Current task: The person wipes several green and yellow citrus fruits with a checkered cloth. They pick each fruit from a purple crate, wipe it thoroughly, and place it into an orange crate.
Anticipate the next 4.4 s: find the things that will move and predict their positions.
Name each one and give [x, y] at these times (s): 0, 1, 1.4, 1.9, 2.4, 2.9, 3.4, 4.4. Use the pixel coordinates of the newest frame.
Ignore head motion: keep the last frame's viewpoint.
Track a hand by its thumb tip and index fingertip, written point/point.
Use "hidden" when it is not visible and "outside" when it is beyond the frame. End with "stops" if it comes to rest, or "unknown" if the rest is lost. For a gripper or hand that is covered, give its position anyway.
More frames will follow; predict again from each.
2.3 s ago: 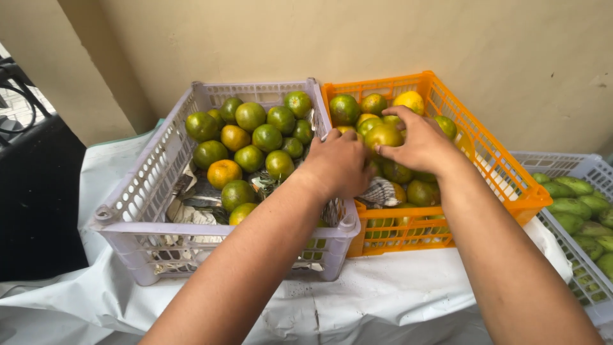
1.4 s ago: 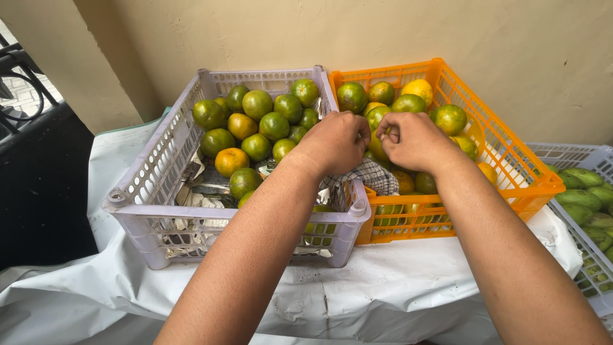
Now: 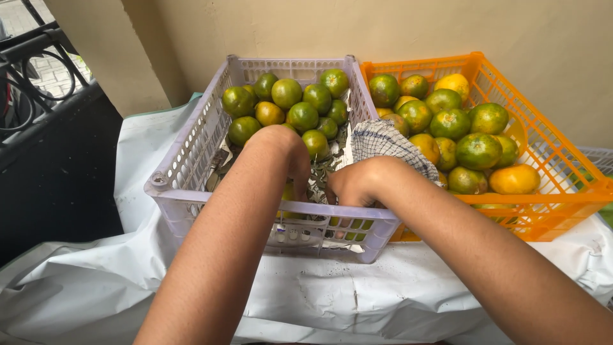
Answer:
checkered cloth: [388, 149] [388, 149] [372, 121] [400, 137] [403, 136] [405, 144] [402, 137] [406, 136]
large green citrus fruit: hidden [317, 121] [302, 86] [337, 103] [372, 106] [381, 108] [378, 90] [380, 96]
left hand: [305, 191]/[293, 178] [320, 85]/[309, 99] [304, 60]/[295, 75] [350, 81]/[328, 95] [381, 79]/[373, 88] [383, 77]/[378, 93] [379, 65]/[378, 76] [384, 76]/[380, 77]
right hand: [345, 225]/[336, 212] [350, 90]/[350, 90] [369, 159]/[362, 157] [387, 105]/[397, 103] [388, 96]/[383, 98] [407, 110]/[400, 98] [418, 110]/[416, 102] [417, 90]/[390, 86]

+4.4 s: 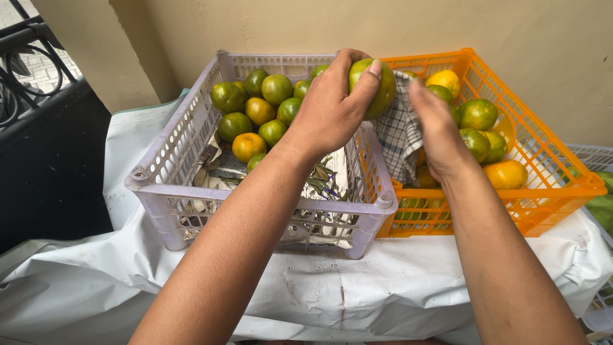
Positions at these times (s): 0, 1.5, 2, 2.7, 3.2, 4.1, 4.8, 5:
checkered cloth: [398, 129] [393, 133] [387, 135] [402, 139] [395, 127] [394, 128] [399, 131] [399, 131]
large green citrus fruit: [372, 88] [378, 93] [381, 104] [384, 105] [389, 91] [392, 92] [394, 92] [385, 95]
left hand: [376, 67]/[372, 69] [394, 88]/[377, 78] [380, 72]/[371, 87] [380, 137]/[406, 91] [394, 79]/[372, 105] [376, 65]/[367, 96] [389, 112]/[405, 66] [395, 100]/[398, 68]
right hand: [410, 82]/[384, 79] [395, 99]/[397, 71] [397, 100]/[385, 84] [419, 83]/[388, 83] [416, 87]/[404, 71] [420, 82]/[404, 79] [425, 81]/[401, 71] [422, 82]/[399, 99]

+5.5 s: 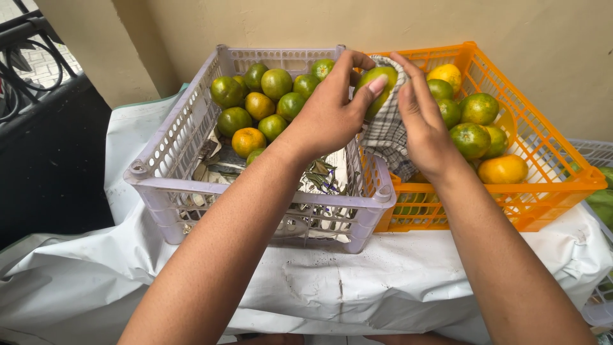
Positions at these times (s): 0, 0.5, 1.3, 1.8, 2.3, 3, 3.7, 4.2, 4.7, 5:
checkered cloth: [387, 125] [385, 123] [393, 127] [395, 128] [392, 127] [398, 132] [395, 128] [388, 130] [395, 128] [398, 128]
large green citrus fruit: [377, 91] [375, 90] [387, 84] [380, 94] [378, 90] [390, 98] [397, 89] [393, 88] [399, 86] [396, 93]
left hand: [381, 80]/[374, 75] [368, 69]/[372, 79] [374, 70]/[373, 94] [385, 75]/[364, 80] [388, 78]/[350, 58] [400, 102]/[386, 70] [388, 106]/[391, 72] [383, 73]/[371, 107] [386, 107]/[387, 73] [371, 123]/[402, 68]
right hand: [406, 84]/[391, 56] [383, 102]/[388, 60] [416, 82]/[397, 58] [412, 84]/[390, 62] [409, 81]/[395, 58] [416, 81]/[386, 77] [421, 82]/[401, 66] [408, 87]/[404, 65] [424, 81]/[406, 63] [427, 78]/[401, 78]

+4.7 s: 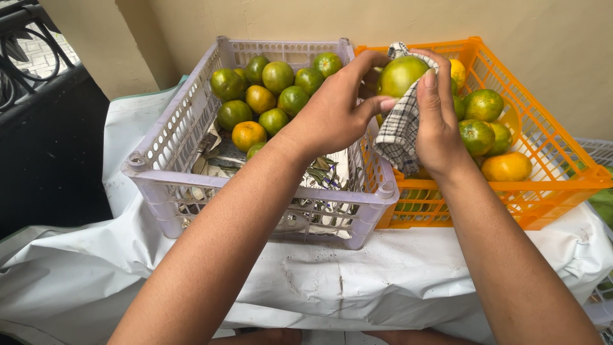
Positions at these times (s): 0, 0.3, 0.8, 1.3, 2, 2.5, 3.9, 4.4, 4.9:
checkered cloth: [399, 123] [402, 123] [399, 120] [387, 122] [388, 119] [400, 117] [385, 123] [399, 121] [391, 117]
large green citrus fruit: [404, 80] [401, 87] [387, 85] [374, 66] [390, 63] [402, 66] [374, 86] [379, 84] [380, 77]
left hand: [391, 102]/[392, 66] [374, 118]/[408, 62] [394, 81]/[368, 91] [404, 93]/[378, 46] [390, 74]/[378, 57] [393, 81]/[373, 62] [397, 79]/[371, 55] [382, 61]/[368, 52] [383, 58]/[374, 69]
right hand: [431, 75]/[412, 56] [434, 71]/[407, 72] [421, 75]/[404, 46] [403, 89]/[409, 38] [396, 90]/[422, 33] [431, 74]/[417, 40] [391, 92]/[387, 56] [420, 72]/[392, 82] [403, 86]/[397, 92]

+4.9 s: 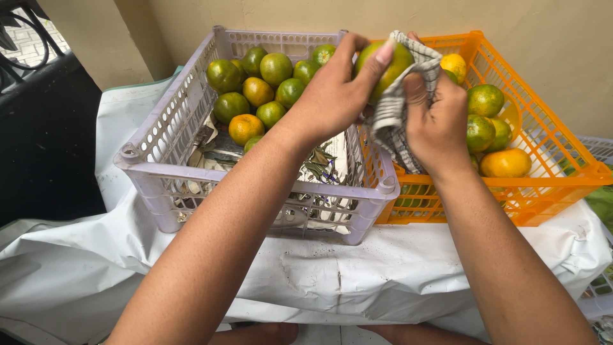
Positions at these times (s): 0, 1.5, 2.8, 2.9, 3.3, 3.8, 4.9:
checkered cloth: [395, 110] [397, 102] [391, 104] [395, 97] [392, 96] [389, 106] [385, 110]
left hand: [389, 48]/[378, 61] [377, 39]/[369, 72] [380, 44]/[382, 59] [379, 42]/[377, 65] [390, 47]/[364, 71] [358, 20]/[375, 94] [370, 38]/[377, 49]
right hand: [409, 78]/[401, 85] [416, 72]/[402, 82] [381, 92]/[409, 37] [368, 104]/[407, 36] [380, 102]/[419, 28] [379, 109]/[397, 43] [398, 87]/[407, 37]

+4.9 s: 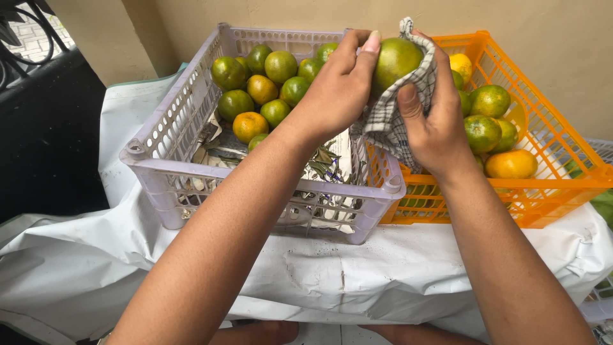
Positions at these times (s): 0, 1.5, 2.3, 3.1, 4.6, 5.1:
checkered cloth: [391, 110] [388, 118] [404, 109] [388, 99] [381, 147] [381, 147]
large green citrus fruit: [396, 65] [383, 83] [396, 71] [369, 24] [439, 64] [422, 80]
left hand: [377, 37]/[383, 48] [391, 33]/[360, 68] [392, 51]/[390, 53] [351, 16]/[360, 9] [401, 89]/[397, 66] [389, 97]/[395, 75]
right hand: [405, 87]/[414, 36] [395, 93]/[393, 51] [426, 67]/[416, 35] [377, 88]/[387, 60] [429, 65]/[467, 39] [404, 97]/[427, 63]

